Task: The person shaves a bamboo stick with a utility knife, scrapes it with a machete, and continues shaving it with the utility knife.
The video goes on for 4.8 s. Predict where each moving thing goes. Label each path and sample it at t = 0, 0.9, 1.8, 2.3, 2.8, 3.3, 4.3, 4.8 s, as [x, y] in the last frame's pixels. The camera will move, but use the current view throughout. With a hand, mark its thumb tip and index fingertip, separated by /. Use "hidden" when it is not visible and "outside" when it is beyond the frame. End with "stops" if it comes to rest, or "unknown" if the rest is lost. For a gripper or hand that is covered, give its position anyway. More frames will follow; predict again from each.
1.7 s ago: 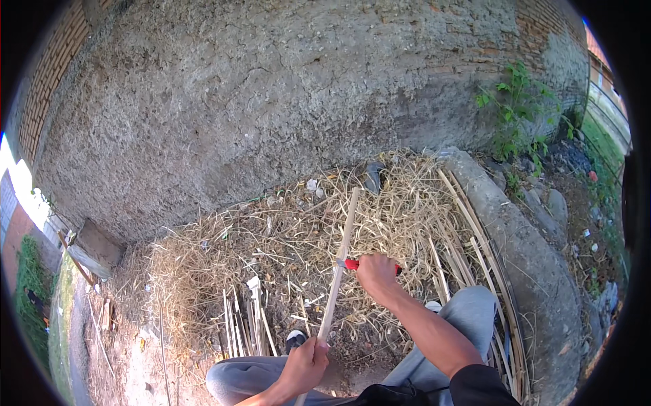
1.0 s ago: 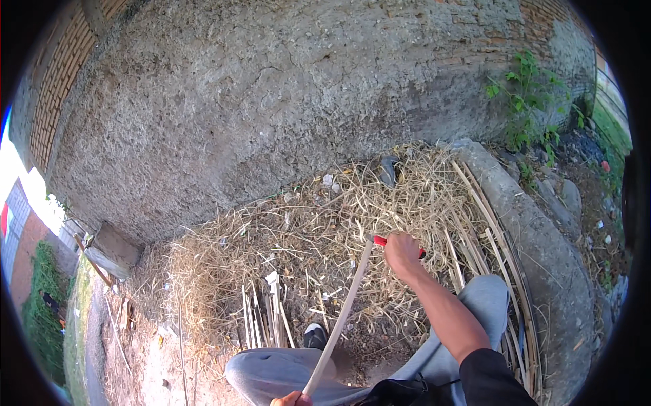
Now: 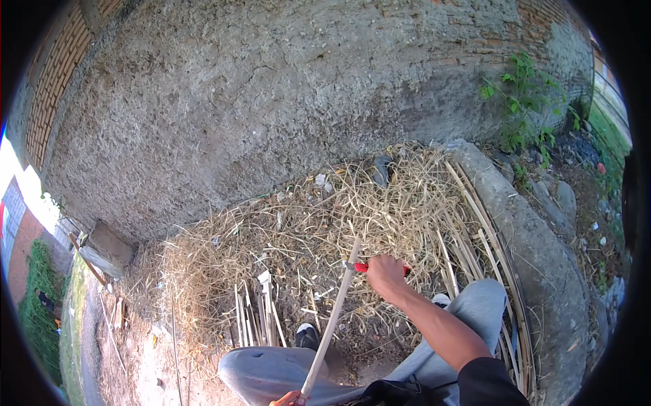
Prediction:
long pale bamboo strip: [321, 350] [298, 364] [284, 305] [300, 247] [294, 259] [285, 261] stops
red utility knife: [378, 269] [402, 258] [413, 230] [451, 206] [449, 212] stops
left hand: [301, 398]/[304, 401] outside [236, 345]/[230, 337] [266, 265]/[263, 258] [262, 267]/[262, 269] [273, 273]/[261, 264] [266, 268]/[260, 260] [273, 265]/[259, 252]
right hand: [374, 271]/[375, 271] [393, 258]/[396, 258] [396, 210]/[392, 213] [452, 174]/[444, 180] [452, 177]/[445, 192] [453, 179]/[445, 191] [449, 178]/[446, 199] [455, 183]/[451, 201]

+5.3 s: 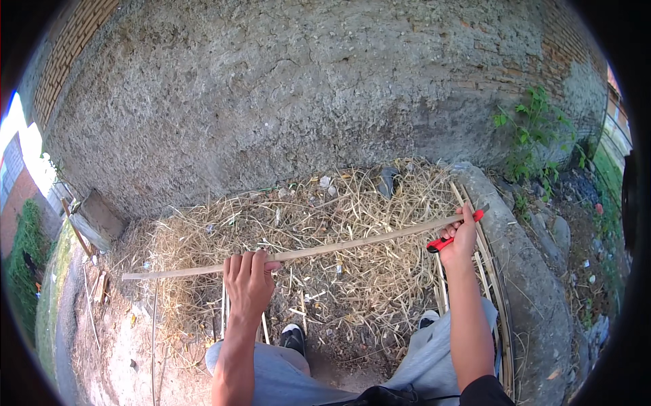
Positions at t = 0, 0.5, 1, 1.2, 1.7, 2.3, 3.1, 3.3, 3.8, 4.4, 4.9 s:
long pale bamboo strip: [294, 255] [296, 255] [309, 263] [311, 271] [310, 279] [310, 280] [319, 280] [333, 283] stops
red utility knife: [457, 230] [460, 236] [461, 232] [460, 233] [456, 234] [451, 230] [364, 274] [363, 277] [362, 288] stops
left hand: [271, 258]/[264, 254] [279, 254]/[264, 264] [283, 267]/[284, 266] [299, 273]/[292, 277] [303, 278]/[296, 280] [300, 284]/[290, 300] [316, 280]/[328, 296] [330, 289]/[337, 302] [329, 289]/[337, 305] [323, 289]/[331, 306] [329, 292]/[339, 304]
right hand: [466, 203]/[461, 214] [472, 210]/[466, 221] [472, 198]/[462, 210] [472, 197]/[465, 209] [464, 199]/[459, 209] [461, 203]/[458, 212] [354, 274]/[362, 275] [352, 276]/[360, 279] [353, 291]/[360, 286] stops

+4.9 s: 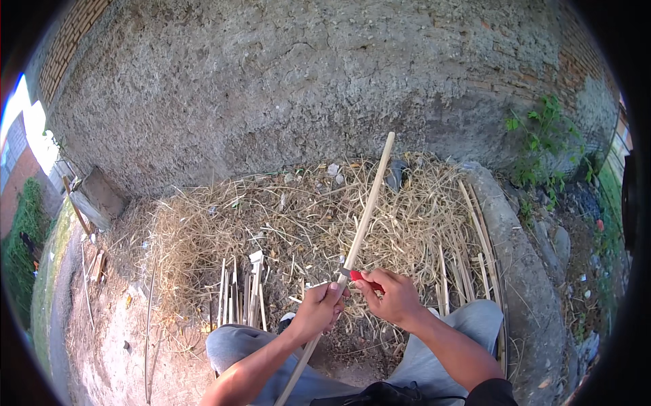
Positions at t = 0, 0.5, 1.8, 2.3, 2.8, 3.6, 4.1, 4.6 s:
long pale bamboo strip: [344, 277] [348, 281] [345, 287] [343, 299] [336, 317] [327, 343] [301, 348] [319, 318]
red utility knife: [371, 282] [378, 289] [378, 275] [382, 265] [388, 256] [397, 258] [412, 272] [427, 243]
left hand: [337, 284]/[346, 297] [352, 295]/[344, 305] [357, 311]/[346, 310] [350, 329]/[338, 327] [335, 348]/[325, 345] [311, 400]/[300, 395] outside [272, 375]/[265, 375]
right hand: [362, 284]/[369, 279] [372, 288]/[377, 284] [370, 273]/[369, 272] [376, 264]/[375, 264] [379, 257]/[378, 259] [389, 255]/[388, 258] [405, 268]/[405, 267] [405, 229]/[411, 231]

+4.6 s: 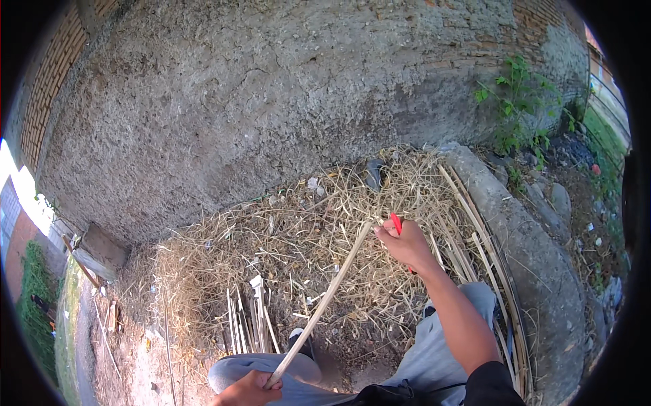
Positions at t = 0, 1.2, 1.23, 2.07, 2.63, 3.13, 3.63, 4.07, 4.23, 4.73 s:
long pale bamboo strip: [308, 330] [309, 272] [308, 273] [299, 286] [300, 287] [302, 272] [314, 279] [320, 278] [320, 279] [328, 286]
red utility knife: [403, 240] [447, 208] [447, 208] [441, 212] [441, 213] [441, 213] [372, 273] [364, 272] [364, 271] [365, 261]
left hand: [278, 388]/[272, 390] [280, 289]/[275, 290] [280, 288]/[276, 290] [282, 294]/[284, 304] [285, 293]/[285, 303] [290, 287]/[279, 282] [316, 284]/[304, 283] [323, 286]/[315, 280] [323, 287]/[312, 271] [324, 308]/[321, 319]
right hand: [377, 231]/[386, 232] [433, 183]/[429, 184] [434, 183]/[429, 183] [435, 180]/[436, 185] [436, 180]/[436, 185] [438, 182]/[433, 185] [346, 261]/[349, 257] [346, 257]/[345, 261] [346, 255]/[345, 261] [346, 266]/[345, 261]

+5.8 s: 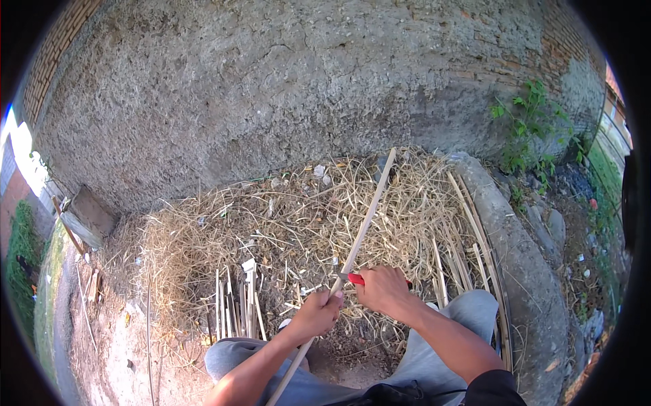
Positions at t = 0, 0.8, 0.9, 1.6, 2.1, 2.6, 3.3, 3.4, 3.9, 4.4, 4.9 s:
long pale bamboo strip: [340, 282] [333, 292] [332, 292] [340, 292] [337, 295] [346, 308] [344, 295] [354, 310] [338, 305] [334, 336] [334, 355]
red utility knife: [375, 281] [366, 284] [364, 284] [374, 291] [367, 285] [393, 256] [378, 276] [396, 262] [376, 267] [392, 257] [408, 254]
left hand: [341, 293]/[339, 308] [340, 302]/[330, 311] [339, 302]/[329, 312] [340, 306]/[333, 320] [341, 308]/[334, 320] [343, 327]/[334, 335] [346, 319]/[338, 327] [352, 329]/[344, 336] [339, 326]/[330, 337] [318, 384]/[314, 384] outside
right hand: [362, 283]/[367, 282] [357, 284]/[359, 287] [355, 282]/[357, 286] [366, 293]/[366, 292] [358, 285]/[360, 287] [385, 256]/[384, 257] [370, 276]/[370, 275] [387, 260]/[388, 262] [369, 266]/[368, 269] [385, 252]/[385, 257] [400, 249]/[400, 248]

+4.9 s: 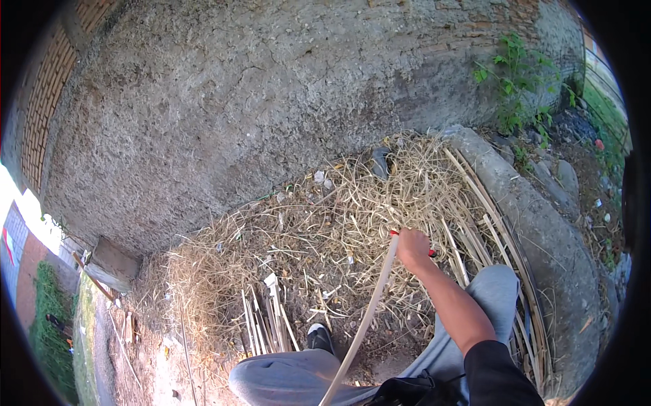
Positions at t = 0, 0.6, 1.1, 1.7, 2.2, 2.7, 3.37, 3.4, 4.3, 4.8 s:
long pale bamboo strip: [352, 351] [332, 290] [337, 294] [347, 304] [335, 292] [354, 303] [331, 289] [328, 288] [333, 289] [334, 290]
red utility knife: [411, 243] [369, 287] [369, 283] [386, 248] [369, 288] [383, 257] [368, 287] [368, 282] [376, 254] [367, 244]
left hand: outside [330, 308]/[338, 320] [341, 308]/[345, 321] [345, 326]/[344, 341] [336, 308]/[340, 323] [354, 320]/[356, 334] [332, 308]/[337, 321] [331, 308]/[335, 321] [336, 303]/[341, 316] [336, 305]/[341, 317]
right hand: [403, 240]/[403, 239] [362, 292]/[361, 289] [359, 285]/[360, 286] [377, 250]/[381, 249] [362, 292]/[361, 289] [373, 260]/[376, 261] [355, 296]/[351, 285] [357, 293]/[351, 281] [374, 253]/[361, 238] [371, 258]/[357, 233]

